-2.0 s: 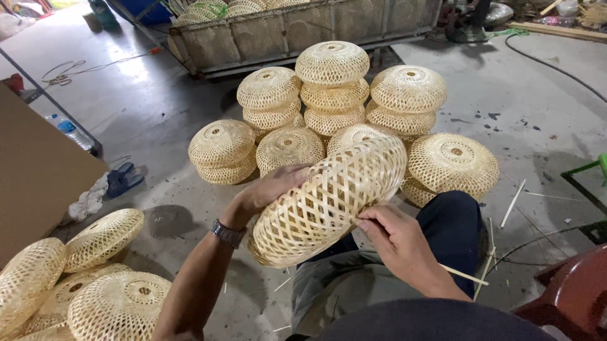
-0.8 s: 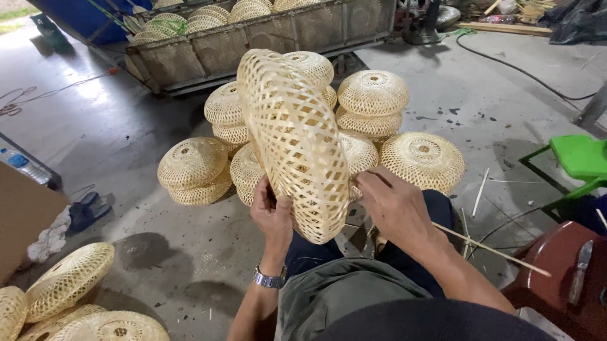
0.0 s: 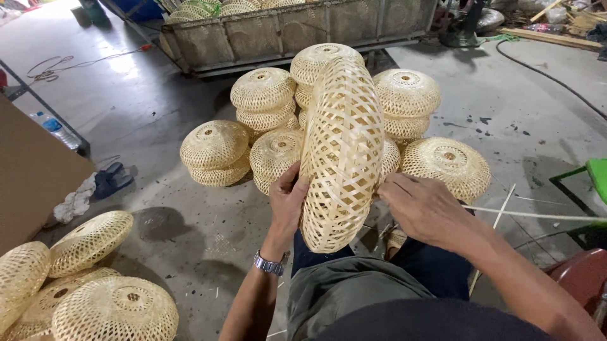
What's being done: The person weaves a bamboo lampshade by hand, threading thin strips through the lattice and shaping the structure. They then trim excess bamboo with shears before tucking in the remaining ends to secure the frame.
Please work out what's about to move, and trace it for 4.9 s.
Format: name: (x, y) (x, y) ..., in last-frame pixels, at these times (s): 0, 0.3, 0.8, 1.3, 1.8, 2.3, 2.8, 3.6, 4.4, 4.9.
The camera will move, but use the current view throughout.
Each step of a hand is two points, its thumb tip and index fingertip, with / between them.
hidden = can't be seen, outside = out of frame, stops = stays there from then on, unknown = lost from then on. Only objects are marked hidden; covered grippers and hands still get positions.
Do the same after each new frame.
woven bamboo lampshade: (341, 154) (336, 152) (326, 145) (331, 146) (346, 182) (336, 172) (320, 166) (319, 173) (326, 188) (324, 194)
thin bamboo strip: (512, 213) (469, 236) (417, 263) hidden hidden hidden (487, 188) (469, 196) (393, 263) (385, 252)
left hand: (307, 177)/(305, 161) (306, 178)/(302, 160) (313, 193)/(301, 162) (310, 199)/(301, 168) (294, 191)/(316, 182) (318, 213)/(308, 181) (323, 218)/(304, 182) (310, 199)/(305, 185) (290, 173)/(304, 171) (291, 177)/(290, 169)
right hand: (390, 202)/(391, 196) (382, 195)/(387, 194) (381, 196)/(376, 199) (399, 179)/(393, 167) (429, 157)/(424, 151) (401, 156)/(376, 135) (396, 157)/(365, 142) (385, 195)/(347, 177) (366, 201)/(360, 190) (358, 194)/(351, 179)

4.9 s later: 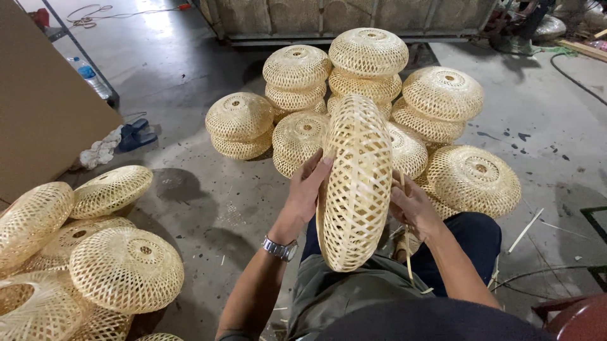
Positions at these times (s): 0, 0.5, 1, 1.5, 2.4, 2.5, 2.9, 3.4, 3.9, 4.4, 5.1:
woven bamboo lampshade: (355, 183) (353, 181) (354, 183) (352, 179) (351, 171) (351, 171) (352, 178) (377, 180) (405, 193) (405, 204) (364, 182)
thin bamboo strip: (408, 251) (406, 247) (406, 246) (402, 248) (396, 246) (396, 247) (435, 248) outside outside outside outside
left hand: (326, 159)/(323, 152) (331, 172)/(321, 151) (350, 193)/(321, 144) (348, 184)/(325, 141) (350, 193)/(318, 139) (349, 192)/(318, 140) (354, 206)/(323, 137) (376, 214)/(361, 140) (402, 232)/(397, 154) (396, 279)/(421, 212) (365, 180)/(345, 128)
right hand: (390, 188)/(383, 172) (395, 177)/(383, 167) (394, 175)/(382, 168) (390, 175)/(381, 166) (385, 180)/(380, 160) (385, 179)/(379, 160) (438, 183)/(423, 180) outside outside (435, 204)/(430, 180) (404, 191)/(384, 182)

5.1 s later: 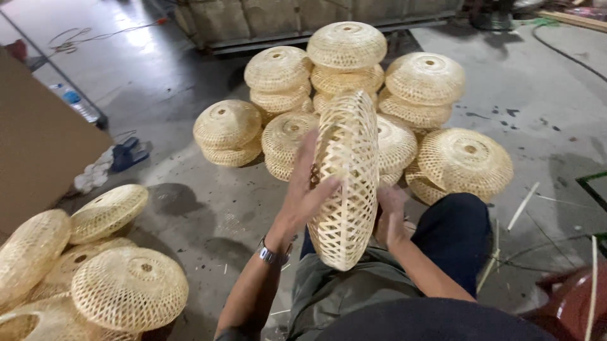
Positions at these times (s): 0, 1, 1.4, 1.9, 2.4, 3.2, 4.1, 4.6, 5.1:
woven bamboo lampshade: (344, 180) (319, 194) (318, 201) (319, 200) (319, 199) (317, 197) (320, 199) (309, 205) (302, 202)
left hand: (340, 180)/(316, 129) (323, 195)/(312, 142) (317, 207)/(299, 153) (315, 207)/(296, 156) (313, 205)/(295, 154) (308, 203)/(290, 167) (302, 207)/(287, 173) (316, 169)/(295, 131) (306, 171)/(286, 133)
right hand: (387, 184)/(367, 177) (351, 195)/(331, 190) (347, 208)/(332, 200) (347, 210)/(334, 201) (347, 210)/(334, 201) (345, 206)/(332, 197) (342, 208)/(330, 198) (349, 209)/(332, 204) (343, 188)/(330, 189)

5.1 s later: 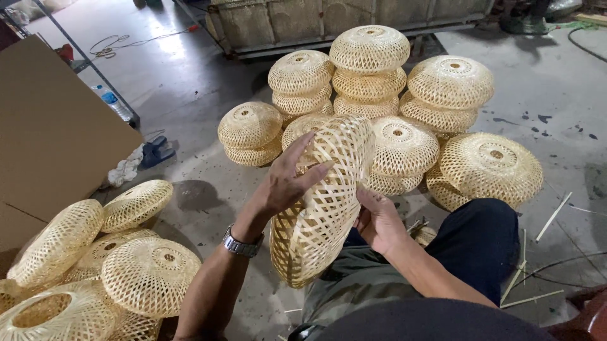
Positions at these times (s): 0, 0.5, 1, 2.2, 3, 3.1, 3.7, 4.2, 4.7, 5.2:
woven bamboo lampshade: (322, 200) (321, 200) (322, 200) (347, 190) (383, 155) (400, 155) (441, 147) (400, 152) (395, 133) (397, 141)
left hand: (328, 169)/(309, 132) (325, 169)/(306, 134) (325, 171)/(306, 132) (342, 169)/(332, 132) (390, 140)/(373, 100) (409, 139)/(395, 100) (450, 103)/(466, 83) (422, 74)/(415, 88) (422, 78)/(428, 72) (419, 92)/(420, 72)
right hand: (362, 189)/(350, 189) (363, 190)/(353, 194) (364, 191)/(352, 192) (388, 185)/(367, 180) (430, 136)/(405, 132) (448, 135)/(423, 128) (479, 162)/(452, 138) (437, 144)/(412, 132) (431, 143)/(406, 131) (430, 156)/(406, 143)

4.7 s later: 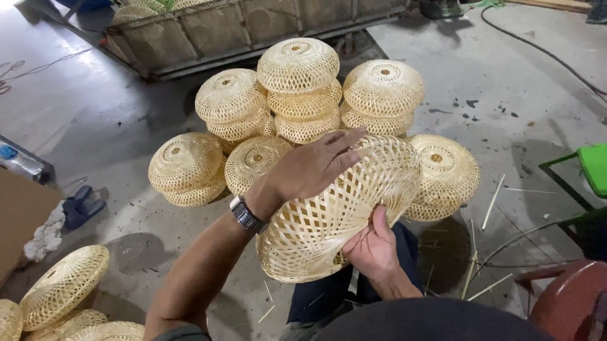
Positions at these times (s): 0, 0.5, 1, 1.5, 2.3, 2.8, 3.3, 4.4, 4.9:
woven bamboo lampshade: (339, 207) (344, 211) (343, 212) (341, 210) (340, 210) (339, 210) (341, 210) (329, 230) (342, 232)
left hand: (356, 156)/(363, 132) (356, 165)/(354, 130) (352, 172)/(352, 143) (348, 174)/(346, 141) (349, 178)/(354, 158) (347, 175)/(350, 143) (349, 173)/(353, 144) (327, 206)/(327, 158) (354, 216)/(353, 163)
right hand: (382, 207)/(353, 192) (384, 215)/(356, 201) (384, 217)/(355, 203) (388, 207)/(347, 199) (378, 218)/(345, 207) (382, 220)/(347, 208) (386, 225)/(345, 225) (379, 223)/(343, 212) (390, 223)/(357, 210)

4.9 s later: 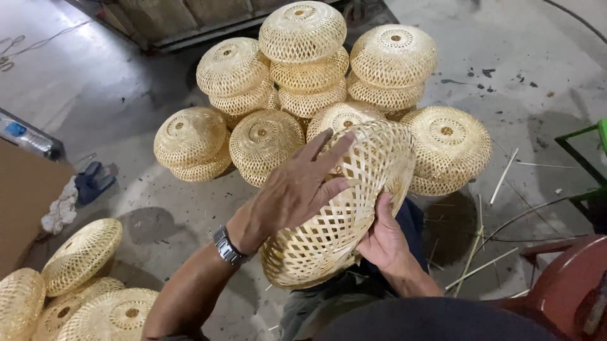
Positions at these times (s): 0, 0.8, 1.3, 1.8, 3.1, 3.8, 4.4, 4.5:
woven bamboo lampshade: (338, 204) (337, 203) (336, 204) (334, 203) (337, 172) (349, 201) (351, 196) (350, 196)
left hand: (349, 186)/(349, 131) (346, 180)/(343, 129) (344, 184)/(344, 135) (345, 192)/(343, 133) (299, 151)/(292, 103) (353, 155)/(363, 112) (358, 158)/(370, 124) (355, 157)/(368, 124)
right hand: (388, 195)/(355, 183) (389, 197)/(355, 183) (377, 198)/(357, 185) (391, 202)/(356, 187) (374, 188)/(351, 165) (393, 206)/(362, 184) (394, 200)/(367, 189) (393, 200)/(368, 190)

